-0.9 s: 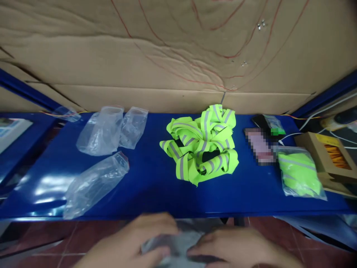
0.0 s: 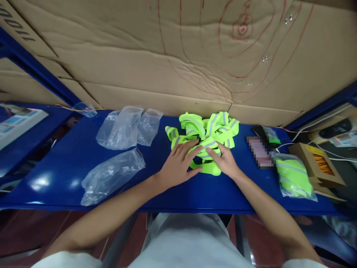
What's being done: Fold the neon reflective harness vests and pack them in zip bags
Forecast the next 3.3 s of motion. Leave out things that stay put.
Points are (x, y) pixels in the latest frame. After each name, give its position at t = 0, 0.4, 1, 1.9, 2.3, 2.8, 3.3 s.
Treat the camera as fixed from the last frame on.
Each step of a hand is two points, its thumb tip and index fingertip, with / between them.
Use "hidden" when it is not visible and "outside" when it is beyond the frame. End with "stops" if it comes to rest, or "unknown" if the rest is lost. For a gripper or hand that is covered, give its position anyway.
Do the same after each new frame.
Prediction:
neon reflective harness vest with black buckle: (198, 153) (197, 153) (195, 158) (203, 161) (201, 160) stops
left hand: (199, 165)/(201, 147) (186, 149)/(184, 149) (189, 162)/(198, 155) (197, 168)/(201, 159) (193, 161)/(196, 151) (196, 163)/(198, 156) (196, 163)/(197, 155)
right hand: (206, 150)/(203, 146) (213, 152)/(217, 155) (207, 166)/(203, 170) (205, 160)/(206, 149) (208, 156)/(211, 150) (207, 157)/(208, 150) (208, 159)/(203, 147)

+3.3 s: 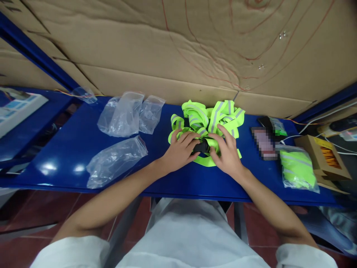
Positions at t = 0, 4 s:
neon reflective harness vest with black buckle: (203, 148) (186, 142)
left hand: (198, 152)/(200, 144) (5, 42)/(17, 61)
right hand: (211, 148)/(206, 136) (287, 94)/(288, 89)

